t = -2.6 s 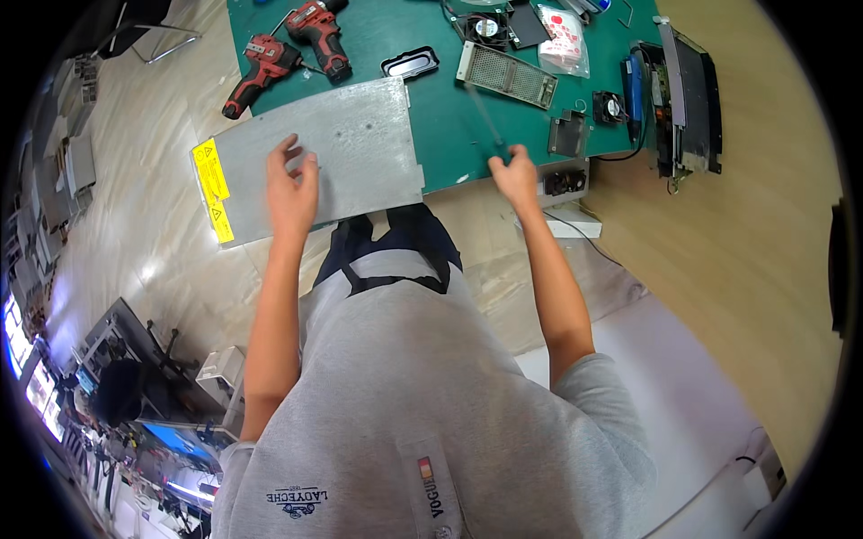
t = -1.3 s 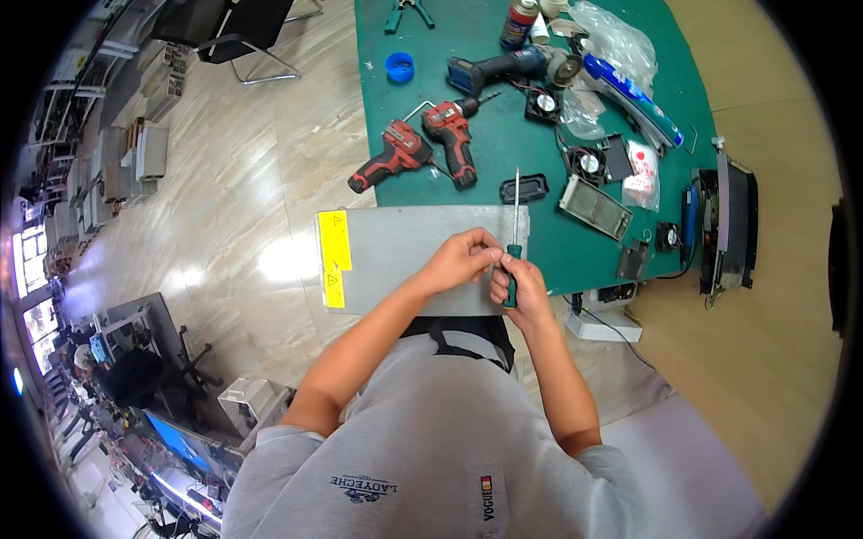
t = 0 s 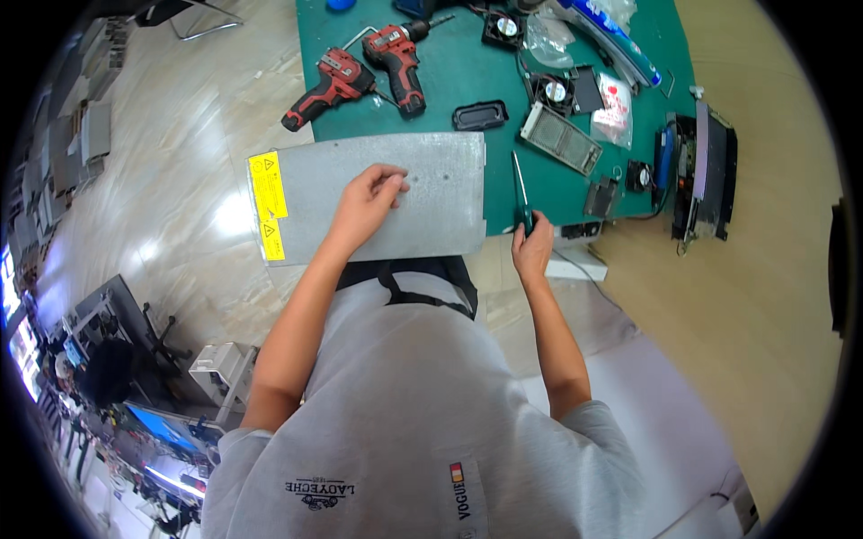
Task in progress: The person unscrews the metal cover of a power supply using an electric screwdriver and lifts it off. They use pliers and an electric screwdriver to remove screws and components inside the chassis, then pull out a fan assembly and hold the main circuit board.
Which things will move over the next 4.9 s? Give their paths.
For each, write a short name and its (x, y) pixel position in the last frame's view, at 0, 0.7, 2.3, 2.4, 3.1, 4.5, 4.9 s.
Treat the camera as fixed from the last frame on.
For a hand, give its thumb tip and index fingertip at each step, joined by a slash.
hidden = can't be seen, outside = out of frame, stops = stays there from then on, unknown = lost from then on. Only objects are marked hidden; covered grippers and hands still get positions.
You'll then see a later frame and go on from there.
red and black electric screwdriver: (332, 85) (332, 85) (490, 263) (494, 262) (503, 231) (497, 203) (497, 213)
green-handled screwdriver: (523, 202) hidden (532, 164) stops
left hand: (398, 180)/(404, 175) (325, 317)/(329, 307) (313, 240)/(321, 228) (330, 240)/(338, 228) (368, 247)/(369, 236) (434, 183)/(436, 172) (442, 182)/(443, 172)
right hand: (522, 227)/(535, 214) (389, 61)/(420, 48) (470, 274)/(480, 251) (472, 269)/(482, 251) (485, 245)/(490, 250) (493, 233)/(517, 230) (492, 240)/(511, 230)

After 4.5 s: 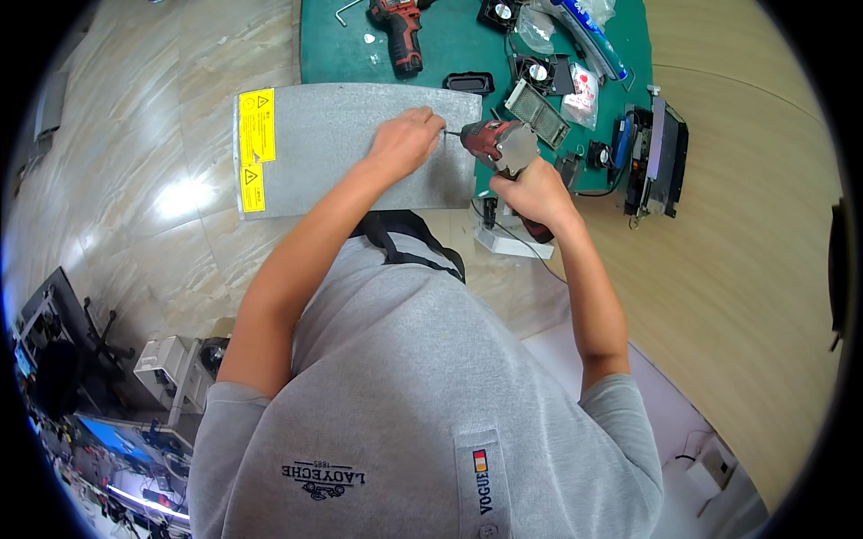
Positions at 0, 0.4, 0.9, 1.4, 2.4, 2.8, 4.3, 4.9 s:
red and black electric screwdriver: (506, 155) (505, 163) (546, 205) (518, 228) (490, 168) (496, 170) stops
left hand: (434, 138)/(438, 127) (440, 138)/(443, 129) (442, 136)/(437, 129) (435, 133)/(432, 125) (373, 4)/(367, 2) outside (230, 186)/(248, 190) (233, 157)/(247, 170)
right hand: (497, 183)/(514, 185) (495, 190)/(507, 185) (522, 217)/(524, 207) (500, 240)/(505, 230) (498, 179)/(511, 151) (491, 234)/(503, 219) (467, 172)/(461, 170) (469, 155)/(471, 169)

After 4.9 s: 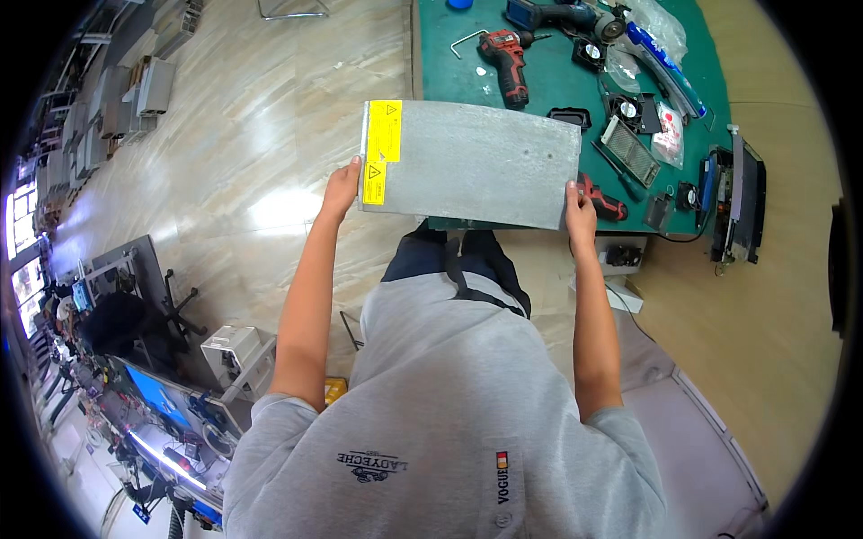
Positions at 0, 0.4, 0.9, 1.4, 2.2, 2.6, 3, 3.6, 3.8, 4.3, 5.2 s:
metal power supply chassis: (469, 163) (472, 166) (474, 193) (473, 156) (478, 132) (482, 131) (482, 131) (482, 131) (482, 131) (476, 143) (475, 135)
left hand: (359, 156)/(369, 172) (357, 156)/(369, 176) (342, 173)/(357, 187) (352, 106)/(365, 122) (327, 112)/(333, 114) (326, 193)/(325, 199) (376, 238)/(369, 239) (324, 158)/(330, 157) (311, 115)/(332, 109) (345, 106)/(363, 96) (346, 121)/(353, 144)
right hand: (573, 185)/(574, 202) (571, 192)/(571, 209) (576, 207)/(576, 228) (586, 129)/(578, 144) (618, 205)/(602, 215) (583, 308)/(570, 308) (557, 352)/(545, 352) (583, 256)/(578, 247) (593, 204)/(599, 191) (580, 192)/(581, 184) (578, 179)/(582, 170)

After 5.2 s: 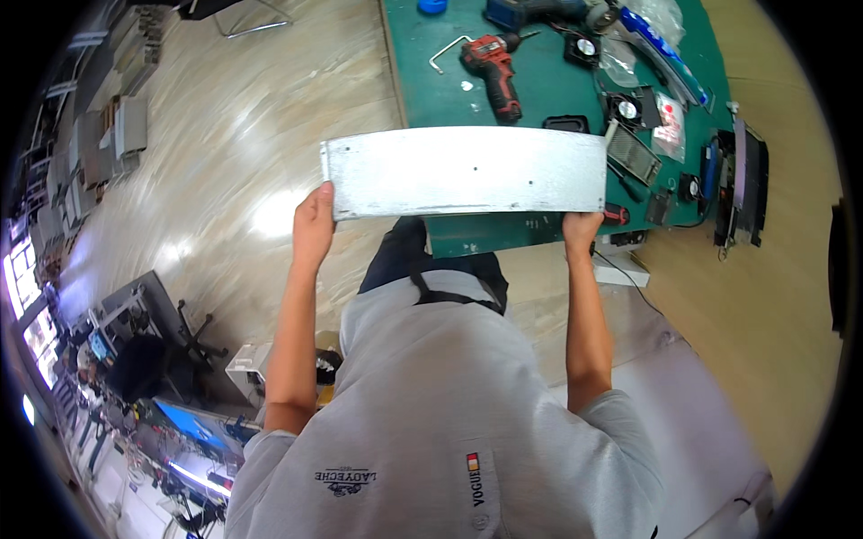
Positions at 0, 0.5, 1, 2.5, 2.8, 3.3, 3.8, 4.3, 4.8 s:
metal power supply chassis: (465, 171) (457, 199) (466, 185) (469, 187) (502, 203) stops
left hand: (327, 184)/(340, 201) (316, 155)/(310, 180) (342, 108)/(330, 115) (347, 71)/(338, 79) (356, 60)/(356, 85) (279, 173)/(281, 186) (490, 319)/(478, 320) (522, 333)/(513, 333) (623, 375)/(619, 373)
right hand: (576, 194)/(579, 183) (568, 221)/(571, 236) (567, 182)/(567, 190) (549, 200)/(549, 211) (555, 274)/(550, 278) (473, 373)/(465, 374) (510, 407)/(503, 408) (571, 399)/(566, 397) (597, 375)/(594, 374)

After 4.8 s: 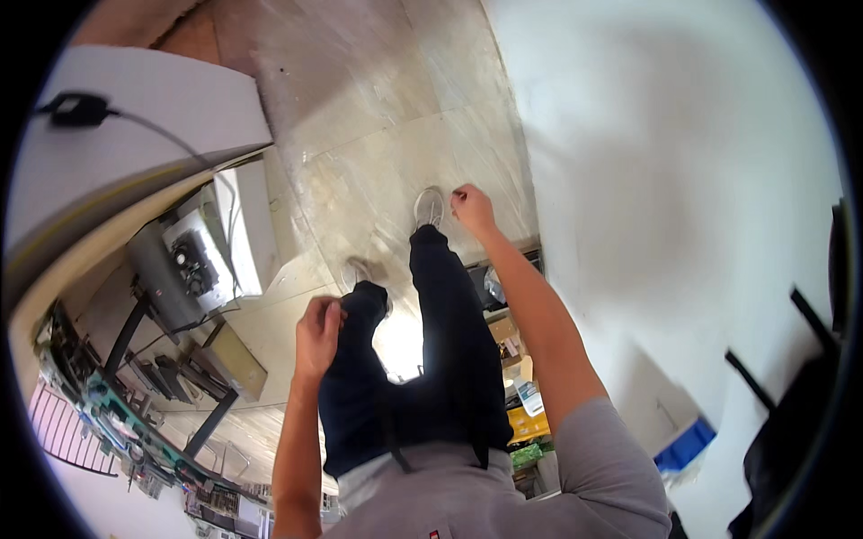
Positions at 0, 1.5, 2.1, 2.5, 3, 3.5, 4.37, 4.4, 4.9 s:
left hand: (335, 304)/(338, 304) (308, 344)/(310, 342) (310, 355)/(313, 352) (319, 362)/(320, 359) (322, 458)/(322, 456) (313, 532)/(315, 531) outside outside (250, 536)/(246, 533)
right hand: (455, 196)/(457, 196) (332, 261)/(336, 257) (313, 261)/(315, 256) (329, 320)/(334, 318) (317, 448)/(323, 443) (308, 529)/(310, 524) (264, 538)/(266, 535) (262, 538)/(264, 534) (215, 507)/(217, 504)

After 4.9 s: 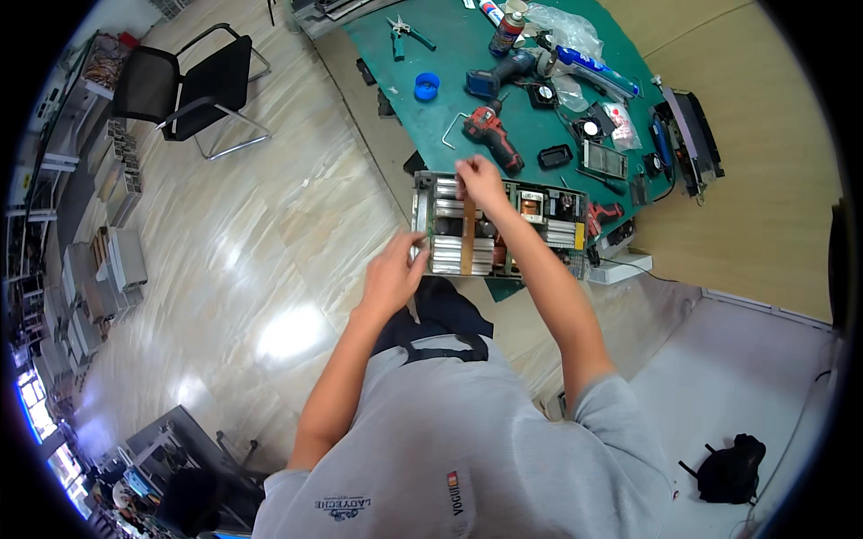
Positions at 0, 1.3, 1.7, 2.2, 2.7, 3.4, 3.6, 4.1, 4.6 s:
metal power supply chassis: (499, 226) (494, 239) (483, 234) (468, 231) (469, 236) (486, 241) (493, 243) (504, 246) (510, 246)
left hand: (424, 254)/(420, 238) (452, 239)/(443, 229) (462, 230)/(452, 232) (454, 215)/(455, 229) (451, 216)/(455, 228) (444, 220)/(450, 227) (396, 218)/(400, 220) (411, 235)/(413, 236) (412, 239)/(413, 242)
right hand: (458, 162)/(457, 169) (584, 275)/(584, 276) (579, 258)/(580, 253) (575, 254)/(573, 252) (577, 255)/(575, 255) (496, 233)/(497, 229) (461, 230)/(474, 231) stops

